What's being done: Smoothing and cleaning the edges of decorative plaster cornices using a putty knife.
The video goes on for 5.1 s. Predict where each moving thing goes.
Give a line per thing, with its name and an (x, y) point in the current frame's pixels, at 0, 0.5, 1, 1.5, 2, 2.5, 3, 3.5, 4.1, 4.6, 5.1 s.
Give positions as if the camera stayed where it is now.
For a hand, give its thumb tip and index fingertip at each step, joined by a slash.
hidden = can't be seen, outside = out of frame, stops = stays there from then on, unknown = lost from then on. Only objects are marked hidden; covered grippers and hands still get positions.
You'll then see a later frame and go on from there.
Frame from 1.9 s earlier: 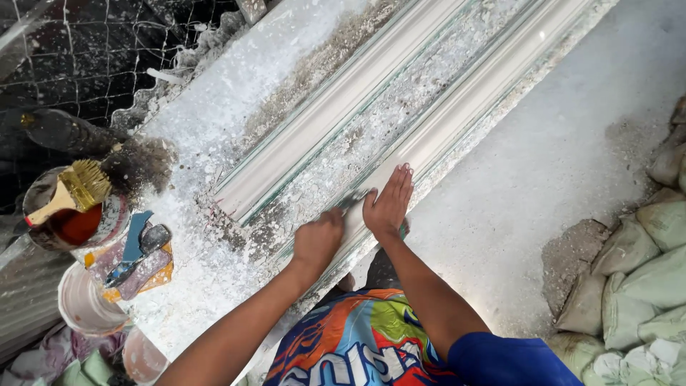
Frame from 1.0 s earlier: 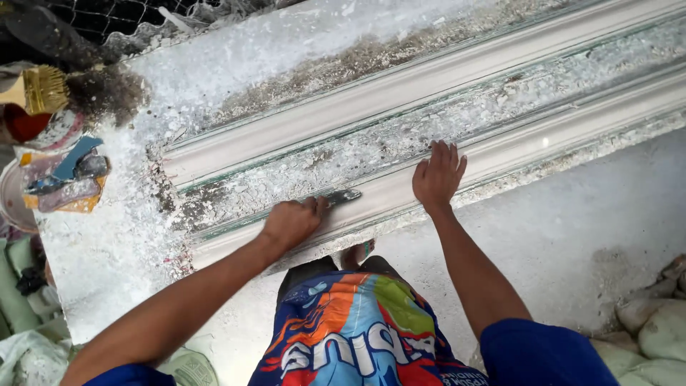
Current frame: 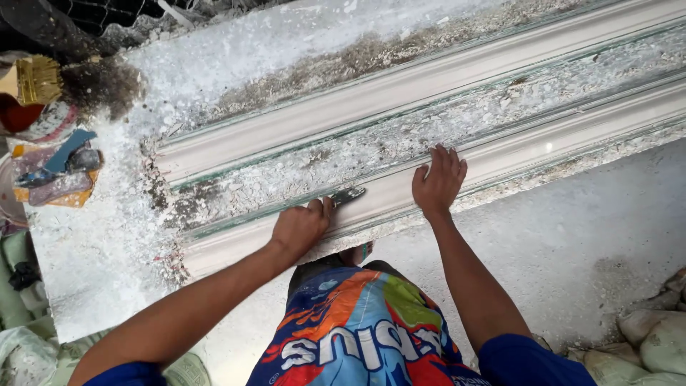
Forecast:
metal putty knife: (340, 198) (332, 192) (324, 185) (319, 190) (324, 203) (346, 197) (342, 195) (356, 195) (362, 193) stops
left hand: (314, 213)/(321, 196) (352, 198)/(353, 199) (306, 199)/(309, 193) (303, 205)/(307, 195) (292, 221)/(308, 204) (313, 214)/(329, 197) (312, 212)/(328, 198) (320, 209)/(336, 196) (325, 207)/(343, 192) (325, 202)/(342, 188) (328, 210)/(348, 194)
right hand: (425, 164)/(430, 148) (426, 163)/(430, 146) (426, 164)/(429, 149) (426, 166)/(429, 149) (426, 166)/(428, 150) (426, 166)/(427, 151) (426, 167)/(426, 152) (424, 169)/(425, 153) (426, 170)/(425, 155) (431, 165)/(433, 150) (457, 167)/(473, 150)

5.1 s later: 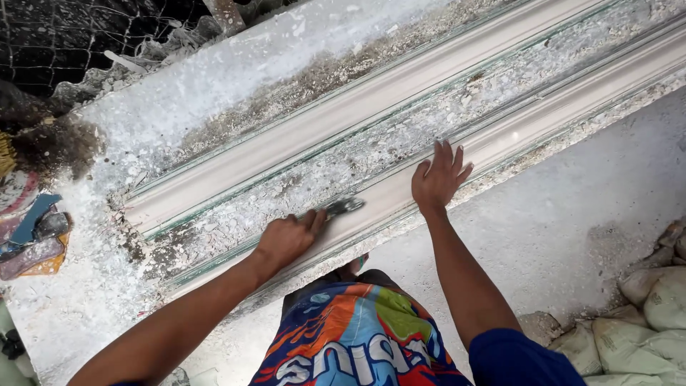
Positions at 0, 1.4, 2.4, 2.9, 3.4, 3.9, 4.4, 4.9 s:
metal putty knife: (337, 209) (363, 194) (357, 177) (386, 165) (346, 187) (369, 171) (369, 169) (380, 169)
left hand: (306, 228)/(322, 208) (341, 207)/(350, 194) (346, 197)/(341, 191) (374, 185)/(367, 179) (331, 204)/(334, 189) (357, 183)/(360, 178) (361, 177)/(362, 173) (350, 187)/(369, 168)
right hand: (427, 162)/(439, 143) (430, 157)/(435, 142) (431, 155)/(437, 140) (431, 156)/(437, 142) (432, 158)/(438, 143) (420, 167)/(426, 150) (421, 167)/(435, 143) (473, 144)/(485, 116)

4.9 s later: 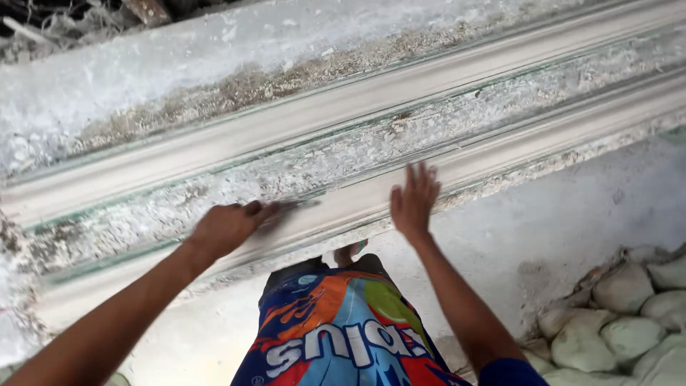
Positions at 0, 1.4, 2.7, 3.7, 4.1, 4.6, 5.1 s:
metal putty knife: (287, 207) (347, 207) (310, 206) (356, 190) (349, 191) (373, 184) (365, 204)
left hand: (251, 223)/(276, 205) (314, 217)/(324, 205) (301, 223)/(294, 214) (340, 206)/(345, 191) (336, 211)/(338, 198) (357, 201)/(365, 189) (333, 221)/(354, 202)
right hand: (395, 190)/(408, 165) (436, 173)/(437, 156) (436, 172)/(436, 157) (440, 175)/(441, 158) stops

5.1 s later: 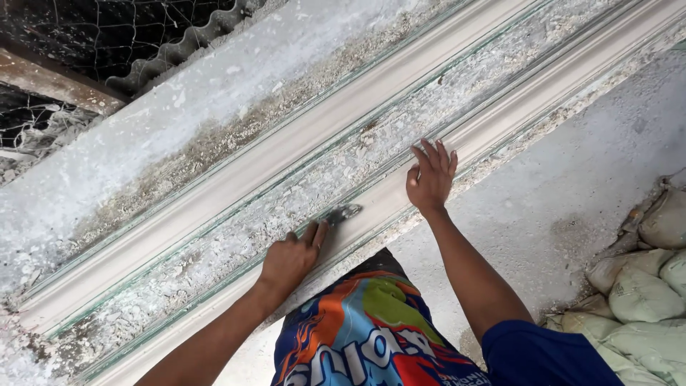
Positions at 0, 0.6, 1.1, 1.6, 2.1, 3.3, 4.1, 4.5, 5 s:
metal putty knife: (337, 218) (383, 187) (384, 173) (375, 189) (396, 176) (340, 192) (260, 248) (188, 290) (331, 206)
left hand: (308, 244)/(325, 220) (356, 205)/(366, 193) (362, 195)/(369, 184) (358, 204)/(367, 189) (379, 187)/(384, 177) (329, 206)/(330, 200) (243, 270)/(246, 257) (178, 312)/(180, 299) (321, 225)/(322, 208)
right hand: (416, 166)/(412, 148) (420, 164)/(419, 143) (421, 163)/(425, 138) (428, 161)/(446, 136) (429, 163)/(454, 139) (427, 158)/(453, 134) (423, 167)/(417, 148) (423, 161)/(422, 142) (433, 179)/(431, 161)

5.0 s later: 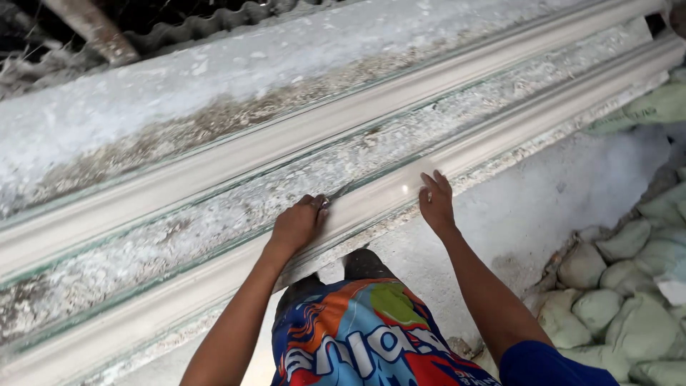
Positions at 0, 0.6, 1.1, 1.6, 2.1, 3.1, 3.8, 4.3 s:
metal putty knife: (333, 196) (385, 160) (400, 152) (392, 176) (401, 171) (455, 149) (440, 156) (382, 171)
left hand: (323, 212)/(322, 198) (374, 174)/(376, 168) (392, 168)/(393, 159) (372, 193)/(379, 178) (380, 184)/(389, 171) (429, 167)/(438, 157) (419, 173)/(427, 161) (376, 184)/(367, 178)
right hand: (422, 189)/(422, 173) (470, 163)/(467, 165) (488, 128)/(496, 115) (512, 122)/(519, 111) (518, 118)/(525, 108) stops

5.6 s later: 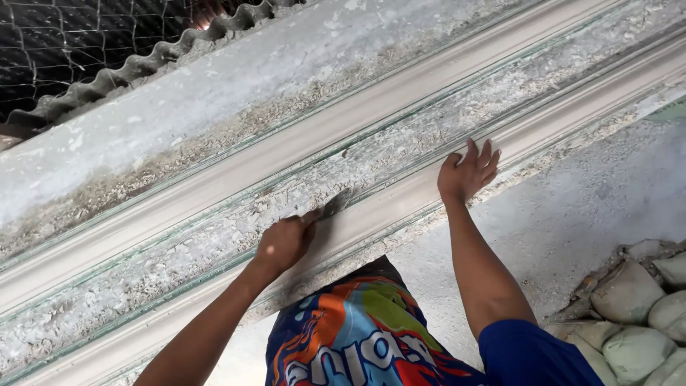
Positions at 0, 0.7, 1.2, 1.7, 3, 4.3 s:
metal putty knife: (329, 208) (380, 198) (393, 189) (400, 191) (419, 171) (407, 148)
left hand: (314, 230)/(325, 214) (349, 217)/(363, 198) (365, 211)/(375, 194) (378, 207)/(384, 192) (400, 186)/(402, 187) (398, 166)/(390, 161)
right hand: (457, 157)/(470, 140) (456, 156)/(468, 140) (454, 156)/(464, 140) (460, 153)/(468, 139) (454, 159)/(460, 140) (498, 109)/(488, 100)

